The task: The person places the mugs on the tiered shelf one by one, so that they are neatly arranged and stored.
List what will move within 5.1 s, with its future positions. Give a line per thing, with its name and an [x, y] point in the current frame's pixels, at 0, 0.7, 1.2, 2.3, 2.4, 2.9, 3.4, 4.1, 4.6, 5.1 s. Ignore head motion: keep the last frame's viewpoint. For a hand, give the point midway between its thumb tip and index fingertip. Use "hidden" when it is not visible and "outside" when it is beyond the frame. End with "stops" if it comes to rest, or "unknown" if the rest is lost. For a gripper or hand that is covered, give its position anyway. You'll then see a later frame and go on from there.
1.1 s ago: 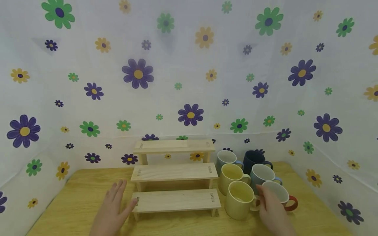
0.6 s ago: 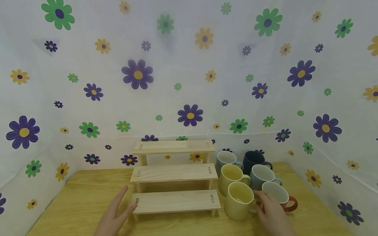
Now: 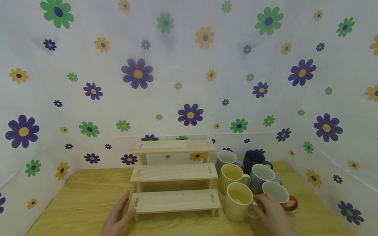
yellow mug: [238, 202] [237, 203] [237, 202] [236, 201] [236, 201] [240, 198] [232, 191] [201, 176] [183, 163] [167, 149]
right hand: [249, 201] [248, 202] [249, 201] [250, 202] [250, 201] [255, 196] [249, 189] [218, 170] [198, 155] [183, 141]

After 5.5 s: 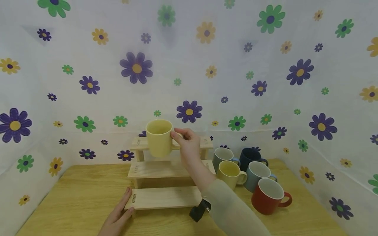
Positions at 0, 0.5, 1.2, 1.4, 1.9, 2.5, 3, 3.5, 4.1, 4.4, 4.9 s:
yellow mug: [159, 138] [152, 132] [147, 131] stops
right hand: [174, 130] [165, 125] [161, 123] [161, 123] [162, 128] [182, 137] [194, 148] [204, 158] [218, 171] [228, 177] [253, 180]

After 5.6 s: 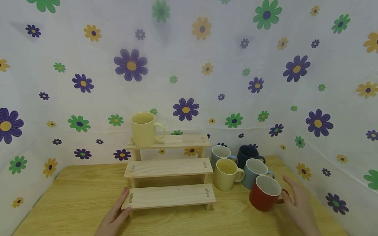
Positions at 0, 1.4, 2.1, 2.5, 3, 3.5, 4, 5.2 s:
red mug: [265, 193] [265, 194] [263, 194] [263, 193] [266, 193] [260, 179] [240, 165] [193, 134]
right hand: [280, 180] [276, 188] [275, 190] [275, 191] [279, 189] [273, 174] [253, 160] [207, 126]

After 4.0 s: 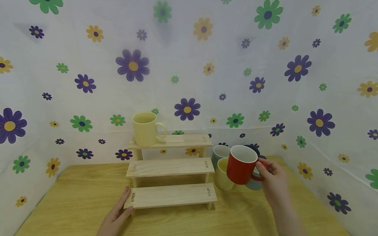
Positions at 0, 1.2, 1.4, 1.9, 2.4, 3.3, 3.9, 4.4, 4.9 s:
red mug: [242, 165] [194, 133] [192, 131] [187, 128] stops
right hand: [255, 159] [209, 126] [205, 124] [199, 121] [197, 121] [197, 121] [202, 125] [209, 135] [218, 147]

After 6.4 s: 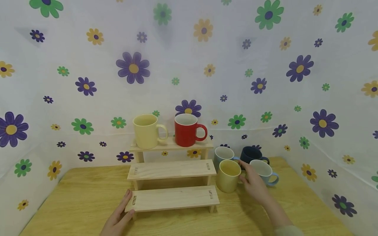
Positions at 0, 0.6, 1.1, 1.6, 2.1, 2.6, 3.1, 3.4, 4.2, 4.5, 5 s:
yellow mug: [228, 176] [228, 176] [230, 178] [230, 177] [229, 177] [230, 177] [230, 177] [231, 177] [233, 179] [232, 180] [236, 175]
right hand: [239, 167] [240, 169] [240, 173] [239, 175] [240, 174] [241, 174] [241, 175] [241, 175] [244, 176] [244, 174] [249, 170]

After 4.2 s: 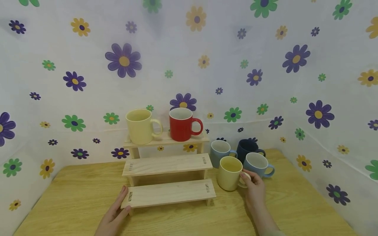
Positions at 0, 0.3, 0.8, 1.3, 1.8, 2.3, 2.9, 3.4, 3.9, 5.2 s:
yellow mug: [229, 173] [228, 174] [232, 169] [226, 165] [213, 160] [187, 159] [161, 160] [148, 159] [141, 157] [141, 156]
right hand: [241, 169] [240, 167] [245, 163] [243, 159] [230, 153] [204, 150] [177, 149] [164, 148] [156, 146] [157, 145]

